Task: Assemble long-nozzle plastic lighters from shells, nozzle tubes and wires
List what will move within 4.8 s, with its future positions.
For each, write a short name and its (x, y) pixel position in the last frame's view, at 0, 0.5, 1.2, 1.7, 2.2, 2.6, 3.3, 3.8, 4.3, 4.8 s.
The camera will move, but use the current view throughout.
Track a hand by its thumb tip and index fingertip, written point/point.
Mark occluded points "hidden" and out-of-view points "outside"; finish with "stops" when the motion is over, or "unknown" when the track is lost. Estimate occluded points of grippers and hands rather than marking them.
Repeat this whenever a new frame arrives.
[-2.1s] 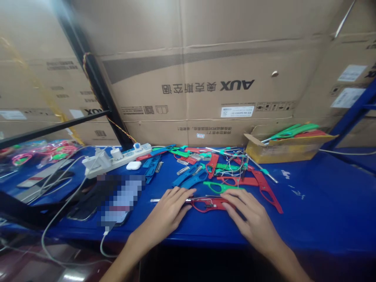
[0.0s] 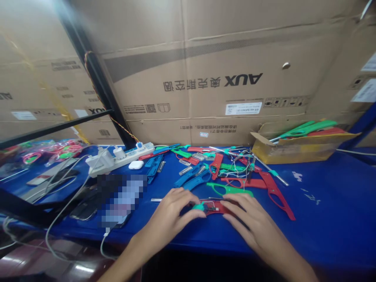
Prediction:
left hand: (205, 216)/(200, 210) (196, 203)/(200, 204) (197, 203)/(200, 203) (200, 206)/(198, 209) (199, 206)/(195, 210) (199, 205)/(196, 210) (202, 206)/(199, 209) (203, 209)/(199, 211) (204, 210)/(200, 210) (201, 206)/(202, 210)
right hand: (228, 217)/(220, 206) (225, 222)/(213, 207) (223, 222)/(213, 210) (229, 219)/(212, 213) (229, 219)/(212, 214) (231, 220)/(212, 214) (230, 221)/(211, 216) stops

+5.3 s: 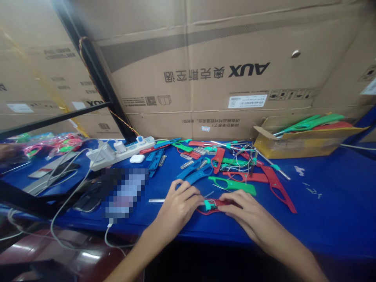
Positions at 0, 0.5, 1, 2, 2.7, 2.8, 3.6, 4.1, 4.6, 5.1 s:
right hand: (231, 214)/(215, 210) (231, 214)/(215, 210) (228, 214)/(216, 211) (222, 217)/(212, 207) (219, 218)/(212, 217) stops

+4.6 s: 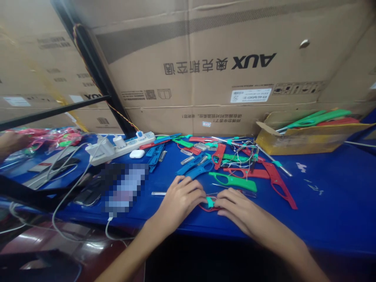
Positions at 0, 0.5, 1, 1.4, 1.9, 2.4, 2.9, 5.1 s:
red lighter shell with nozzle tube: (213, 204) (213, 204) (214, 205) (213, 205) (214, 203) (215, 200) (212, 199) (220, 196)
teal plastic trigger: (210, 202) (210, 203) (211, 203) (209, 203) (209, 204) (210, 203) (209, 201) (212, 194)
left hand: (207, 198)/(206, 201) (207, 198)/(205, 202) (206, 199)/(206, 202) (204, 200)/(208, 197) (194, 200)/(196, 196) (196, 198)/(199, 199) (191, 193)/(195, 197) (172, 163)/(172, 160)
right hand: (219, 215)/(210, 210) (219, 214)/(210, 210) (220, 214)/(210, 210) (219, 217)/(210, 211) (224, 213)/(210, 208) (225, 213)/(211, 206) (221, 227)/(210, 200) unknown

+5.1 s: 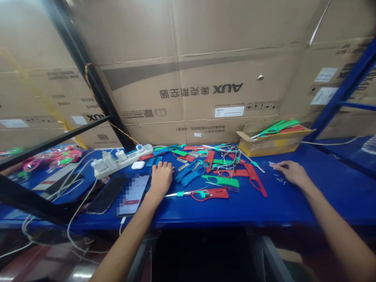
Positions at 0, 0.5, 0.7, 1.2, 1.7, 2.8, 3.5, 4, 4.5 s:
clear lighter gas tank: hidden (174, 165) (197, 186) (220, 213) (212, 210) (206, 198) (206, 199) (208, 200) (206, 196)
small gas valve lever: hidden hidden hidden hidden (219, 208) (213, 192) (213, 194) (214, 196) (211, 190)
left hand: (171, 170)/(171, 168) (176, 166)/(178, 161) (197, 187)/(200, 181) (219, 216)/(228, 207) (219, 217)/(210, 212) (211, 200)/(213, 195) (211, 201)/(213, 195) (213, 204)/(216, 199) (209, 199)/(210, 190)

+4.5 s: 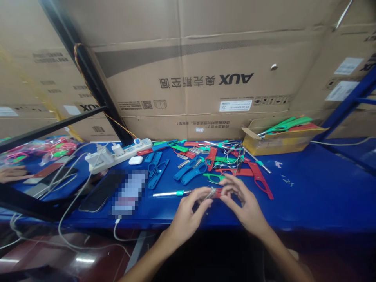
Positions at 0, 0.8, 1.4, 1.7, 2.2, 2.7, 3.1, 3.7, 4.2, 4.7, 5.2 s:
clear lighter gas tank: (208, 197) (224, 191) (224, 194) stops
small gas valve lever: (213, 191) (223, 189) (219, 193) (217, 192) stops
left hand: (211, 200)/(213, 191) (206, 190)/(208, 183) (204, 189)/(207, 192) (204, 187)/(206, 191) (208, 190)/(211, 193) (208, 190)/(212, 194) (208, 192)/(212, 195) (210, 193)/(213, 195) (210, 193)/(215, 197) (211, 194)/(213, 194) (212, 195)/(213, 197)
right hand: (222, 194)/(221, 176) (224, 196)/(220, 190) (223, 199)/(218, 191) (219, 197)/(216, 190) (218, 197)/(215, 193) stops

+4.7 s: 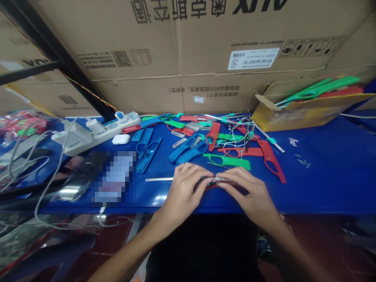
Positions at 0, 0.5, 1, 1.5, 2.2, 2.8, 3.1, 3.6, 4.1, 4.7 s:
left hand: (211, 179)/(214, 179) (213, 181)/(214, 183) (210, 179)/(214, 186) (212, 178)/(216, 176) (212, 180)/(216, 180) (210, 179)/(213, 180) (208, 178)/(213, 181) (207, 189)/(208, 178) (207, 190)/(207, 179) (207, 191)/(202, 179)

